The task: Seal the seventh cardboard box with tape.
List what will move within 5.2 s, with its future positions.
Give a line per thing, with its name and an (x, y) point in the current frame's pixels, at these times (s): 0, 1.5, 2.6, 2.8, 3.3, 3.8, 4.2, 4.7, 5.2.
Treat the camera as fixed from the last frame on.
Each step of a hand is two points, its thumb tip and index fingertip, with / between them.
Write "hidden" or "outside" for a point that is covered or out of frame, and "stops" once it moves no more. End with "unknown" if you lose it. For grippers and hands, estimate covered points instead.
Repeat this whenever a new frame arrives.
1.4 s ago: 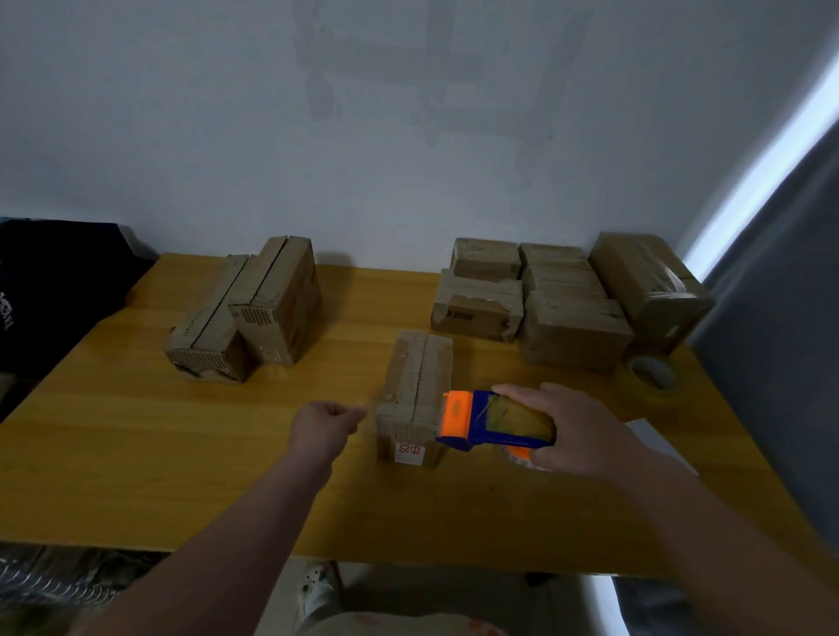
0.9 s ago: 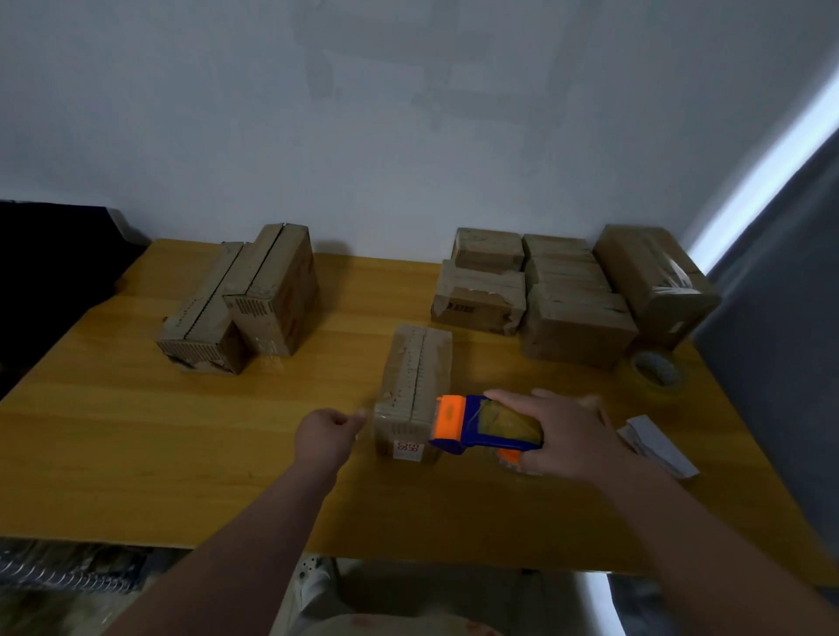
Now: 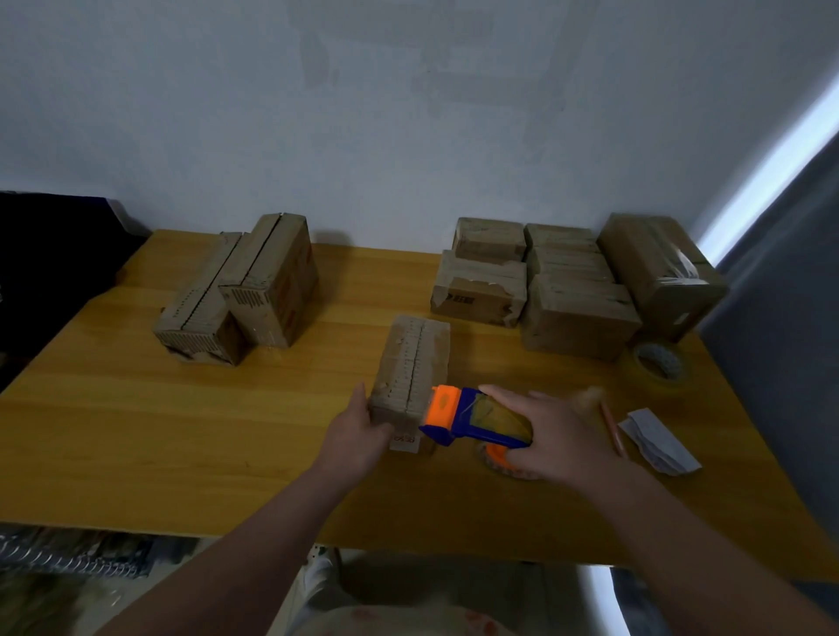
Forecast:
orange and blue tape dispenser: (482, 422) (505, 438) (542, 412) (533, 423) (555, 420) stops
small cardboard box with red and white label: (409, 382) (416, 378) (421, 377) (410, 393) (410, 434) (427, 427) (424, 426) (428, 410) (425, 413)
left hand: (396, 416)/(360, 371) (401, 425)/(423, 373) (408, 354)/(420, 348) (407, 330)/(418, 329) (431, 352)/(437, 360) (415, 352)/(427, 321) (420, 377)/(436, 370) (462, 433)/(442, 379) (441, 449)/(438, 396)
right hand: (491, 448)/(479, 373) (509, 444)/(478, 398) (565, 431)/(544, 373) (560, 449)/(533, 387) (491, 400)/(488, 376) (446, 390)/(452, 364) (445, 391)/(463, 360) (464, 405)/(450, 364) (442, 380)/(450, 356)

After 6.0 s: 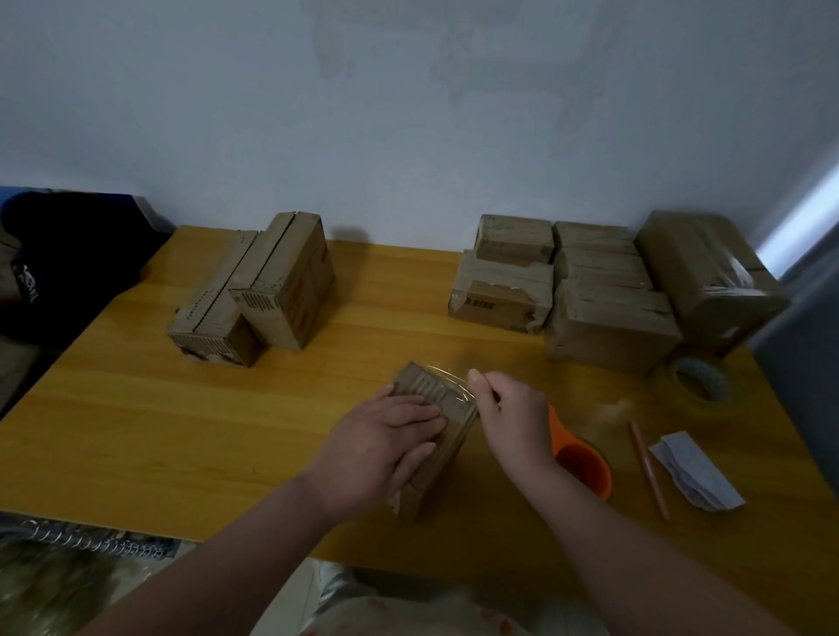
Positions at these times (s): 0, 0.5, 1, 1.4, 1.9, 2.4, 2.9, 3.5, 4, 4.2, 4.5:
small cardboard box with red and white label: (430, 437) (415, 440) (421, 443) (418, 442) (414, 440) (422, 441) (413, 449) (417, 461) (418, 466) (423, 464) (430, 467)
left hand: (433, 441)/(443, 423) (424, 422)/(386, 347) (423, 428)/(421, 366) (421, 427)/(419, 395) (420, 428)/(421, 402) (420, 435)/(418, 415) (422, 440)/(400, 413) (423, 435)/(404, 414) (424, 427)/(407, 410) stops
right hand: (472, 371)/(480, 408) (443, 390)/(435, 365) (445, 370)/(439, 357) (418, 349)/(432, 340) (418, 351)/(429, 366) (471, 333)/(474, 358) (442, 486)/(433, 356) (432, 508)/(421, 381) (436, 495)/(422, 376) (453, 506)/(439, 393) (464, 485)/(457, 413)

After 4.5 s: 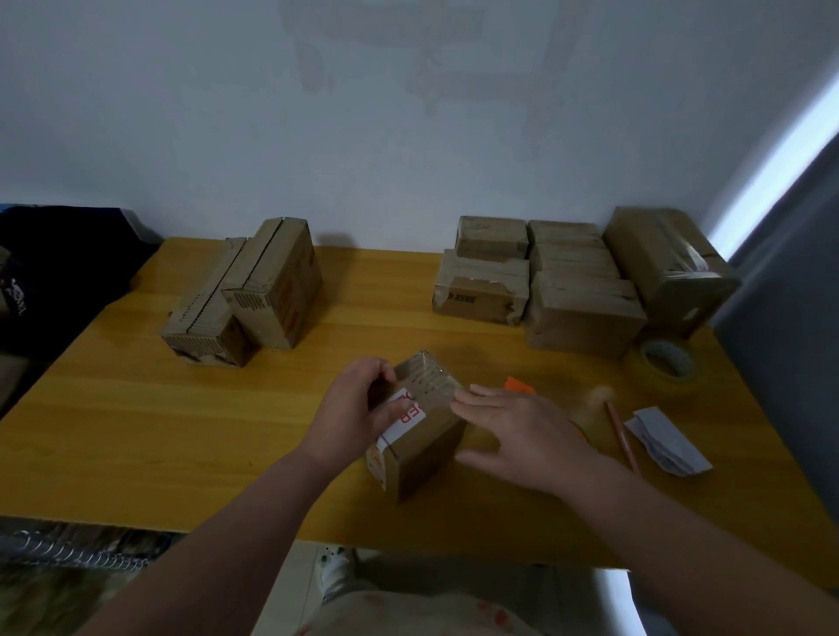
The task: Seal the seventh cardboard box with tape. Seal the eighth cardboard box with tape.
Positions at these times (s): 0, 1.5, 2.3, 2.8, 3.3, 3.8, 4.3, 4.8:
orange and blue tape dispenser: (522, 388) (522, 388) (522, 388) (532, 426) (454, 317) (333, 314) (333, 320) (339, 317)
small cardboard box with red and white label: (416, 425) (438, 291) (447, 292) (457, 301) stops
tall cardboard box with red print: (273, 282) (258, 246) (317, 291) (363, 365) (351, 398) (349, 390) (341, 388) (320, 379)
left hand: (409, 400)/(393, 383) (295, 287)/(280, 246) (309, 338)/(310, 270) (336, 396)/(347, 322) (335, 418)/(339, 343) (332, 399)/(354, 343) (306, 355)/(301, 334) (276, 308)/(291, 327)
right hand: (450, 451)/(441, 389) (428, 318)/(406, 276) (446, 336)/(448, 299) (501, 429)/(519, 429) (466, 327)/(480, 307) (355, 353)/(362, 293) (361, 359)/(365, 297) (368, 361)/(367, 296)

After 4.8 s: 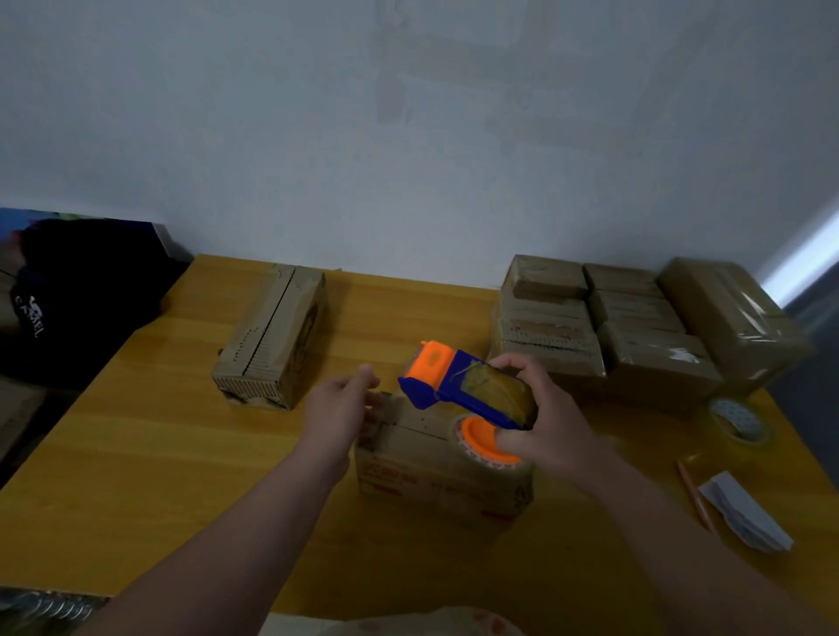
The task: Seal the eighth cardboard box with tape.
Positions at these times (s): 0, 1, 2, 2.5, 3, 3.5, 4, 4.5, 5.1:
orange and blue tape dispenser: (472, 397) (461, 420) (465, 420) (505, 429) (523, 439) (470, 409) (518, 431) (505, 429) (517, 436)
tall cardboard box with red print: (443, 459) (443, 459) (445, 469) (450, 465) (454, 459) (410, 435) (409, 428) (391, 420) (377, 403)
left hand: (368, 366)/(380, 385) (340, 398)/(336, 422) (415, 455)/(364, 389) (435, 467)/(409, 377) (474, 489)/(440, 399) (407, 447)/(408, 376) (403, 441)/(406, 371) (435, 459)/(441, 389) (404, 438)/(422, 373)
right hand: (481, 437)/(486, 367) (490, 448)/(459, 388) (473, 444)/(460, 383) (518, 459)/(497, 391) (540, 455)/(511, 397) (479, 424)/(461, 372) (527, 463)/(508, 397) (506, 460)/(501, 398) (522, 474)/(511, 409)

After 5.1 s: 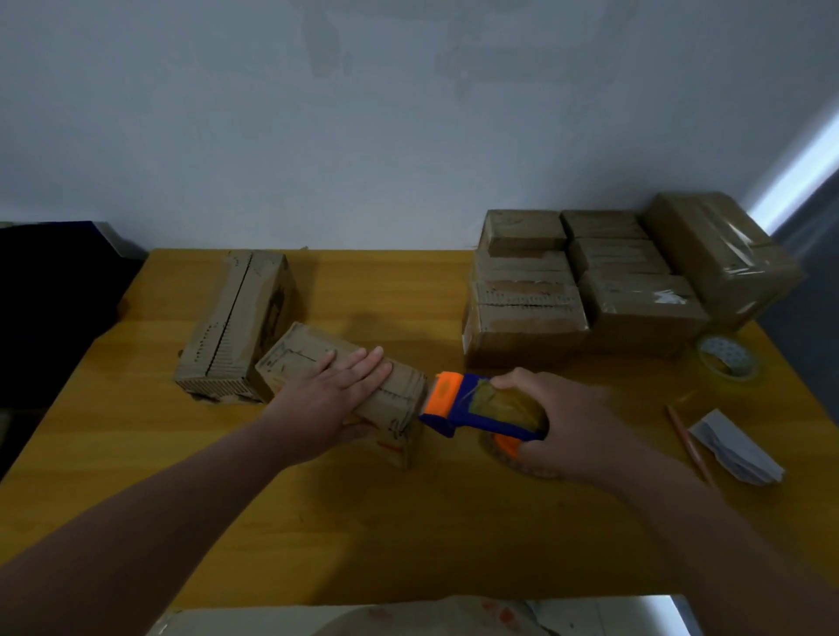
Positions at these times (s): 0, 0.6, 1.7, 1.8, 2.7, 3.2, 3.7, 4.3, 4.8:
orange and blue tape dispenser: (486, 413) (493, 403) (493, 459) (492, 452) (486, 382) (467, 382) (452, 414) (473, 438) (459, 440)
tall cardboard box with red print: (343, 391) (342, 380) (340, 378) (344, 375) (392, 373) (385, 379) stops
left hand: (380, 421)/(390, 352) (412, 427)/(414, 354) (410, 430)/(416, 361) (393, 435)/(416, 370) (382, 432)/(427, 385) (382, 341)/(398, 371) (349, 379)/(345, 393) (330, 389)/(323, 421) (334, 402)/(328, 433)
right hand: (499, 448)/(485, 380) (502, 437)/(488, 371) (478, 443)/(469, 415) (489, 443)/(477, 407) (493, 425)/(497, 350) (480, 430)/(479, 344) (469, 455)/(457, 370) (490, 475)/(472, 391) (470, 478)/(456, 404)

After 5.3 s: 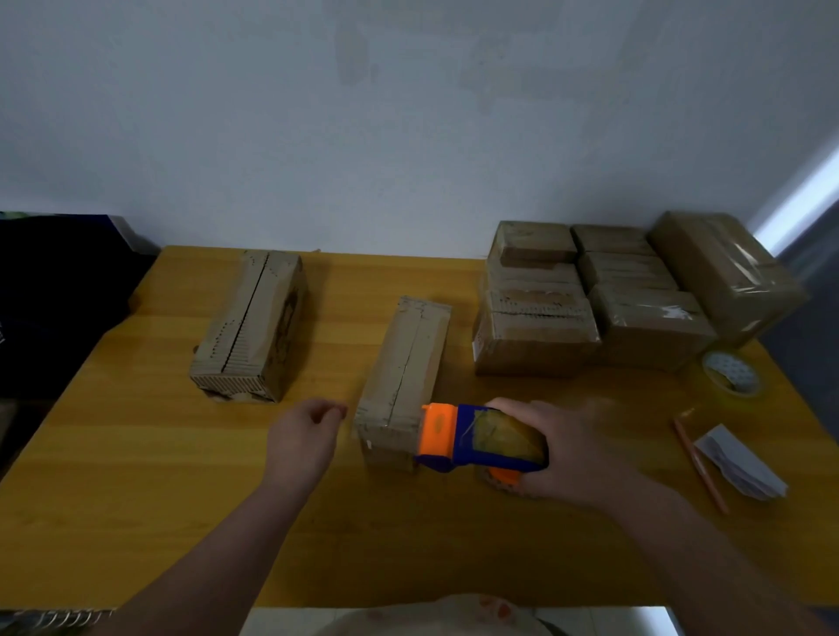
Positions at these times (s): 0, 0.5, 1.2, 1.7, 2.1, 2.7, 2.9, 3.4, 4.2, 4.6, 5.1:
orange and blue tape dispenser: (482, 442) (461, 440) (515, 458) (484, 455) (487, 462) (506, 435) (515, 436) (519, 495) stops
tall cardboard box with red print: (404, 379) (401, 373) (406, 375) (407, 376) (405, 378) (406, 382) (404, 378) (361, 455) (407, 463) (415, 462) (417, 464)
left hand: (335, 405)/(342, 404) (390, 454)/(408, 373) (390, 442)/(414, 377) (384, 425)/(412, 372) (374, 424)/(414, 372) (366, 433)/(414, 388) (367, 435)/(391, 407) (403, 344)/(415, 353) (418, 445)/(436, 425) (425, 452)/(442, 434) (427, 454)/(444, 437)
right hand: (492, 482)/(472, 415) (470, 481)/(464, 410) (510, 497)/(499, 428) (492, 466)/(461, 428) (491, 460)/(466, 432) (490, 439)/(511, 390) (535, 453)/(515, 396) (451, 391)/(446, 349) (458, 412)/(443, 394) (448, 409)/(444, 390) (454, 389)/(460, 427)

